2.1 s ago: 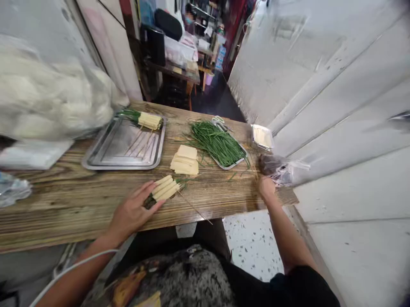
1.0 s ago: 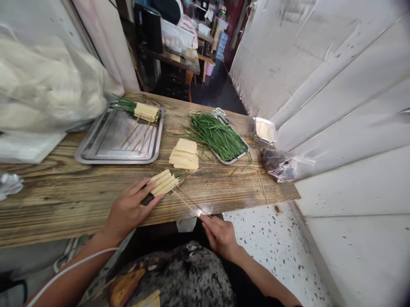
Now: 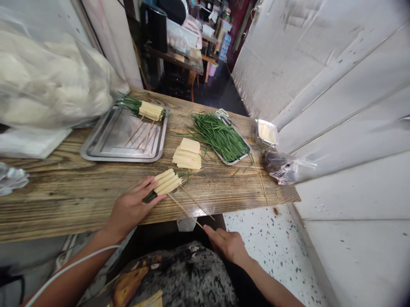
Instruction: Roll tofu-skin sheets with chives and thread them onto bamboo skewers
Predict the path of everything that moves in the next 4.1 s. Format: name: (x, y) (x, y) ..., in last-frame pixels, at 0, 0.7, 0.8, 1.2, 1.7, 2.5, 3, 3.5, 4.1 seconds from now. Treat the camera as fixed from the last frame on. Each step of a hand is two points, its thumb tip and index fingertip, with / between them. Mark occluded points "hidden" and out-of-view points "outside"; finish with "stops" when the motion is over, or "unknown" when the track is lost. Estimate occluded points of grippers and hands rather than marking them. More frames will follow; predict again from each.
bamboo skewer: (186, 211) (180, 209) (180, 209) (178, 207) (178, 207) (176, 204) (173, 203) (171, 201) (170, 199)
right hand: (210, 239)/(200, 226) (187, 225)/(180, 211) (186, 225)/(180, 211) (185, 225)/(179, 212) (184, 224)/(179, 211) (186, 222)/(180, 213) (184, 223)/(176, 208) (178, 222)/(173, 206) (174, 220)/(172, 204)

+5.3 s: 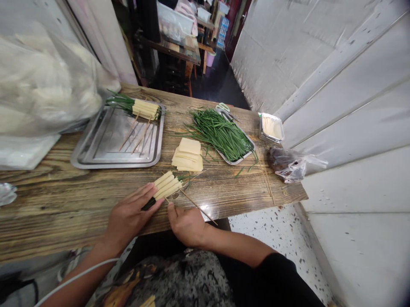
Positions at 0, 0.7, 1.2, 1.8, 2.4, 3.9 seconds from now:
row of tofu-skin chive rolls on a skewer: (166, 186) (165, 185) (165, 185) (166, 187) (159, 165) (141, 105)
bamboo skewer: (168, 201) (166, 199) (172, 203) (179, 207) (179, 190) (128, 133)
left hand: (158, 202)/(159, 190) (156, 201)/(159, 190) (157, 201)/(158, 189) (162, 199)/(157, 182) (122, 200)/(118, 184) (116, 198)/(122, 191)
right hand: (172, 215)/(168, 204) (167, 210)/(166, 201) (164, 205)/(166, 208) (189, 219)/(195, 210) (195, 200)/(194, 208) (189, 154)/(188, 152)

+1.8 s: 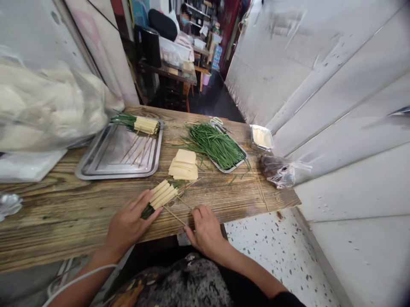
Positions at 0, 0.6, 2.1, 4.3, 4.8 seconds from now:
row of tofu-skin chive rolls on a skewer: (162, 194) (156, 173) (142, 121) stops
bamboo skewer: (174, 215) (174, 197) (130, 147) stops
square tofu-skin sheet: hidden hidden (186, 157) (167, 202) (167, 202)
left hand: (158, 208)/(154, 191) (120, 209)/(117, 194) (114, 208)/(119, 201) unknown
right hand: (185, 227)/(190, 218) (190, 207)/(189, 214) (185, 164)/(184, 162) (236, 155)/(236, 155) (237, 156)/(239, 151)

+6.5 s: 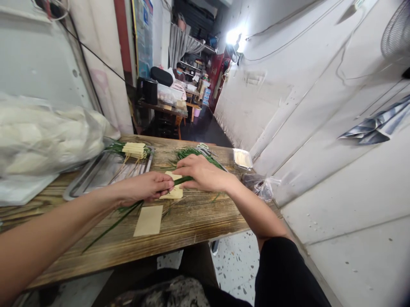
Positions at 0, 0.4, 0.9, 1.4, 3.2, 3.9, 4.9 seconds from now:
small bunch of green chives: (151, 197) (143, 201) (175, 175) (166, 170) (150, 181) (149, 219) (150, 222)
left hand: (183, 187)/(168, 192) (186, 188)/(166, 189) (176, 173)/(172, 183) (167, 175)/(168, 183) (155, 180)/(154, 192) (156, 220)/(144, 228) (139, 227)/(150, 225)

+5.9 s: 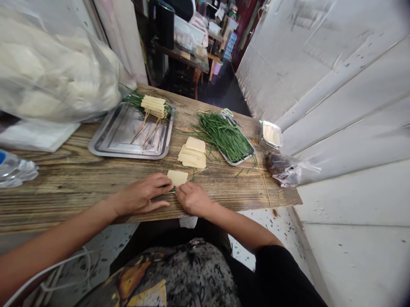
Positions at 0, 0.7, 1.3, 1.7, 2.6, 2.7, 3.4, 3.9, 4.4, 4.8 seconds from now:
square tofu-skin sheet: (176, 180) (172, 181) (170, 182) (169, 185) stops
left hand: (168, 197)/(176, 191) (168, 188)/(171, 190) (169, 196)/(173, 191) (167, 198)/(169, 198) (163, 205)/(172, 199) (162, 205)/(170, 199) (165, 203)/(175, 198) (162, 202)/(169, 199) (159, 207)/(172, 200) (160, 200)/(168, 199)
right hand: (176, 195)/(177, 195) (175, 191)/(175, 192) (174, 192)/(175, 192) (174, 193)/(175, 194) (173, 192)/(173, 193) (173, 191)/(173, 193) (174, 186)/(176, 189) (170, 199)/(173, 200) stops

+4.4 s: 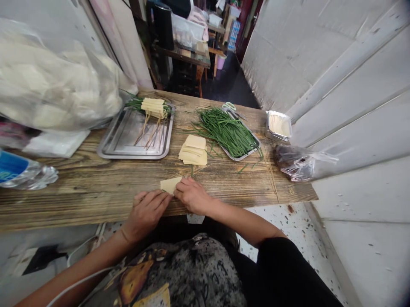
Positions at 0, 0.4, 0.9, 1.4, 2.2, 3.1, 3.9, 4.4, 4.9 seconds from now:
left hand: (162, 205)/(174, 197) (163, 198)/(171, 196) (165, 201)/(171, 194) (160, 204)/(175, 196) (164, 201)/(172, 197) (163, 203)/(173, 197) (165, 201)/(173, 196) (166, 193)/(171, 194) (164, 196)/(171, 191)
right hand: (174, 198)/(177, 198) (172, 197)/(179, 197) (169, 195)/(176, 196) (170, 194)/(175, 197) (173, 195)/(176, 196) (171, 194)/(181, 196) stops

